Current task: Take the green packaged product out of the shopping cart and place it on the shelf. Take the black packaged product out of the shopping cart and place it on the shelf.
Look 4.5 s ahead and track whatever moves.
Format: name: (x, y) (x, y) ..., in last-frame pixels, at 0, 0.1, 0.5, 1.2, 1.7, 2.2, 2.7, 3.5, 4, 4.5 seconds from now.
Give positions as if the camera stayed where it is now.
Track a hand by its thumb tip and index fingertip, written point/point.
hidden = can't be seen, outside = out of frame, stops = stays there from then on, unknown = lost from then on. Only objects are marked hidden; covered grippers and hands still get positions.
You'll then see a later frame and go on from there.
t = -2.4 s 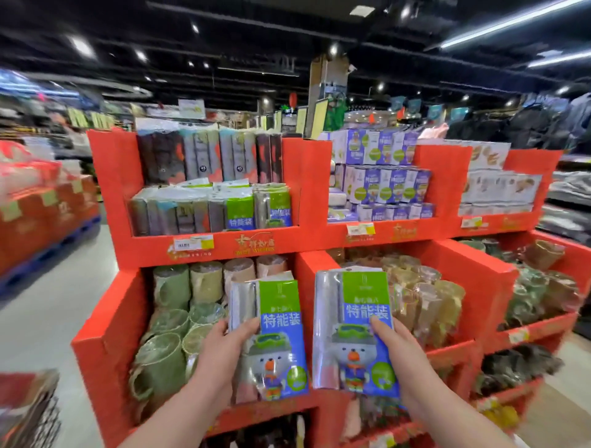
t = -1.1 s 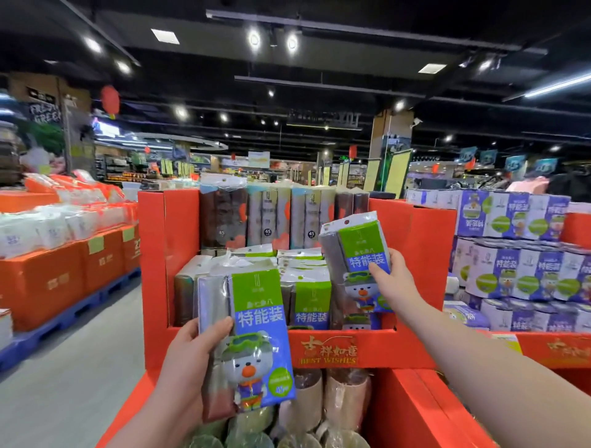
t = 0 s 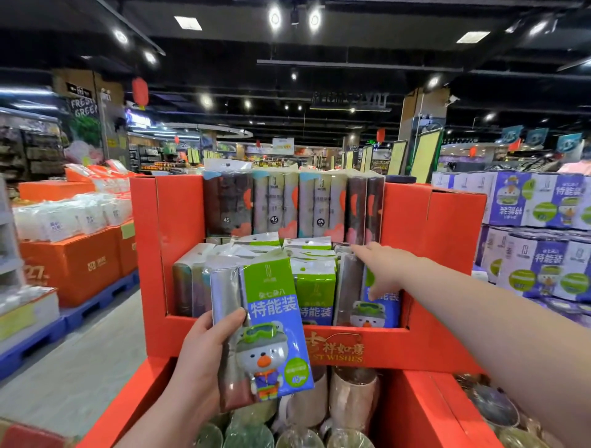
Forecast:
green and blue bag pack: (368, 291) (367, 293) (361, 292) (391, 292) (359, 254) (359, 254) (359, 254) (359, 254) hidden hidden
green and blue bag pack: (261, 333) (261, 333) (271, 325) (341, 295) (358, 281) (380, 279) (369, 299) (368, 293) stops
left hand: (247, 312)/(251, 305) (247, 313)/(250, 306) (259, 304)/(258, 299) (330, 285)/(323, 272) (355, 279)/(340, 264) (351, 279)/(329, 235) (326, 299)/(311, 256) (323, 293)/(318, 246) (301, 395)/(299, 346) outside
right hand: (369, 299)/(352, 246) (361, 304)/(355, 256) (357, 296)/(355, 258) (358, 267)/(372, 271) (344, 239)/(344, 234) (380, 264)/(382, 237) (366, 307)/(354, 252) (373, 334)/(367, 274) (369, 391)/(359, 349) outside

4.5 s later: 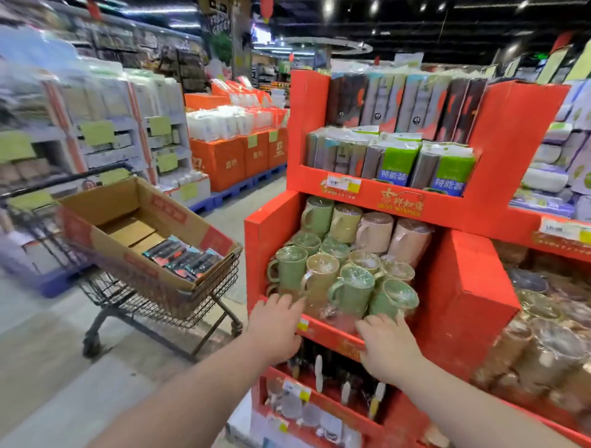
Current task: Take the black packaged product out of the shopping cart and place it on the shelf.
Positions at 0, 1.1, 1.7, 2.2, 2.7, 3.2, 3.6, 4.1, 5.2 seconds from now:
black trash bag pack: (163, 249) (163, 249) (163, 249) (163, 249) (163, 249) (164, 250) (164, 254) (164, 254) (181, 297)
black trash bag pack: (202, 264) (202, 264) (202, 264) (202, 264) (202, 264) (202, 264) (199, 264) (190, 261) (178, 329)
left hand: (300, 331)/(302, 297) outside/(5, 377) (81, 259)/(84, 247) (123, 237)/(130, 231) (144, 240)/(154, 236) (157, 252)/(164, 247) (163, 253)/(160, 252) (160, 253)/(161, 248) (176, 288)/(191, 273)
right hand: (363, 343)/(356, 323) (105, 327)/(111, 319) (142, 286)/(149, 284) (168, 240)/(173, 235) (184, 252)/(194, 252) (195, 271)/(210, 273) (189, 271)/(200, 274) (180, 269)/(190, 273) (169, 347)/(178, 343)

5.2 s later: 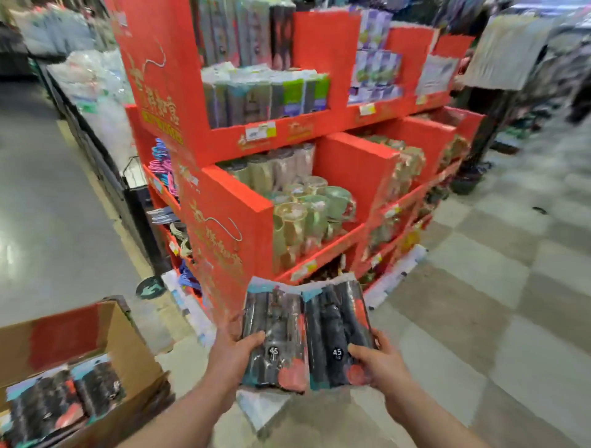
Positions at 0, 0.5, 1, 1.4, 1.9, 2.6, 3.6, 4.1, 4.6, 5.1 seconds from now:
black trash bag pack: (274, 337) (374, 266) (347, 137) (288, 97) (267, 76) (287, 40) (266, 63) (272, 66) stops
black trash bag pack: (338, 333) (433, 265) (395, 136) (329, 72) (294, 70) (302, 67) stops
left hand: (263, 337)/(247, 315) (367, 262)/(348, 248) (338, 129)/(321, 124) (279, 90)/(266, 85) (264, 68)/(250, 62) (284, 32)/(271, 39) (276, 83)/(257, 65) (309, 108)/(300, 92) (345, 171)/(331, 157) (346, 327)/(318, 317)
right hand: (347, 352)/(354, 336) (448, 282)/(454, 267) (405, 141)/(407, 130) (343, 64)/(350, 52) (308, 79)/(300, 63) (298, 63)/(285, 39) (285, 75)/(280, 65) (325, 112)/(320, 89) (359, 175)/(348, 156) (390, 298)/(368, 285)

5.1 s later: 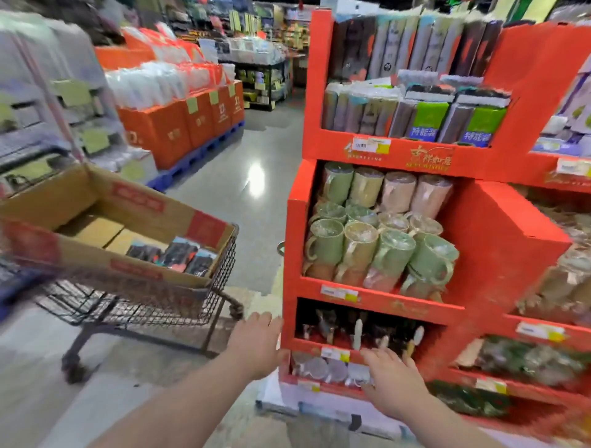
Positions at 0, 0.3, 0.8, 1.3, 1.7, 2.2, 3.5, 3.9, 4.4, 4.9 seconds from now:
black trash bag pack: (178, 253) (178, 253) (178, 253) (178, 253) (178, 253) (178, 253) (165, 249) (180, 234) (220, 274) (264, 414)
black trash bag pack: (145, 251) (145, 251) (145, 251) (145, 251) (145, 251) (145, 251) (137, 254) (150, 237) (193, 248) (240, 352)
left hand: (286, 347)/(279, 319) (188, 387)/(182, 363) (70, 380)/(69, 358) (108, 280)/(108, 265) (136, 235)/(134, 226) (133, 242)/(133, 239) (137, 256)/(137, 250) (147, 232)/(149, 233) (188, 243)/(200, 238) (229, 344)/(250, 323)
right hand: (361, 376)/(358, 346) (283, 364)/(277, 337) (165, 302)/(170, 280) (174, 303)/(179, 286) (185, 267)/(189, 261) (183, 232)/(187, 228) (159, 256)/(168, 258) (182, 244)/(181, 240) (215, 286)/(227, 279) outside/(256, 430)

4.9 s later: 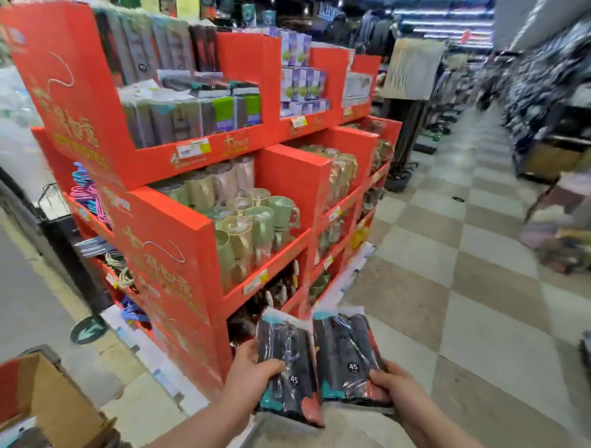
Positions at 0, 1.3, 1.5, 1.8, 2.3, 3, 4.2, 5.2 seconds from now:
black trash bag pack: (351, 358) (250, 67) (231, 70) (226, 71) (230, 68) (230, 68) hidden hidden
black trash bag pack: (288, 368) (225, 127) (212, 120) (210, 103) (199, 51) (200, 70) hidden hidden
left hand: (285, 369)/(269, 346) (217, 123)/(208, 114) (206, 115)/(189, 109) (201, 98)/(189, 89) (193, 39)/(165, 42) (212, 83)/(183, 63) (201, 322)/(146, 333) outside
right hand: (368, 381)/(359, 369) (267, 69)/(265, 63) (241, 54)/(244, 55) (232, 79)/(221, 64) (246, 96)/(236, 62) (246, 100)/(235, 64) (215, 240)/(182, 232) (166, 386)/(143, 394)

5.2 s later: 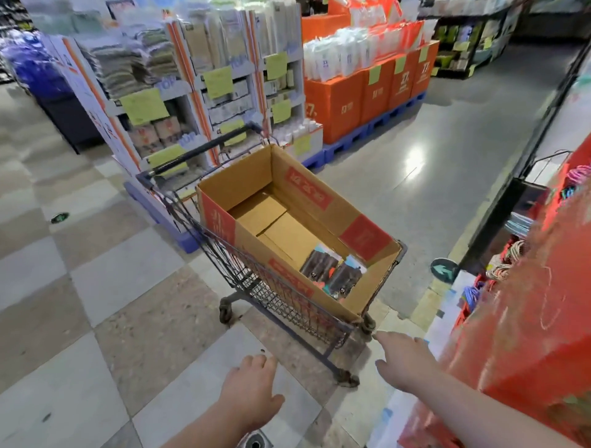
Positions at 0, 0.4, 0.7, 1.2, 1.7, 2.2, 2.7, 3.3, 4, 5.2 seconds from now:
black trash bag pack: (319, 265) (319, 265) (319, 265) (319, 265) (317, 264) (316, 265) (317, 258) (328, 227) (385, 380) outside
black trash bag pack: (344, 279) (344, 279) (344, 279) (344, 279) (344, 277) (336, 274) (332, 273) (355, 242) outside hidden
left hand: (284, 389)/(275, 353) (313, 328)/(309, 303) (331, 278)/(331, 258) (319, 250)/(323, 240) (314, 271)/(312, 267) (309, 271)/(307, 266) (308, 268)/(306, 263) (321, 230)/(321, 233) (368, 370)/(366, 366) outside
right hand: (379, 354)/(373, 335) (381, 292)/(378, 283) (385, 298)/(383, 290) (356, 266)/(358, 267) (331, 284)/(348, 284) (327, 280)/(341, 278) (322, 274)/(331, 285) (353, 245)/(353, 252) outside unknown

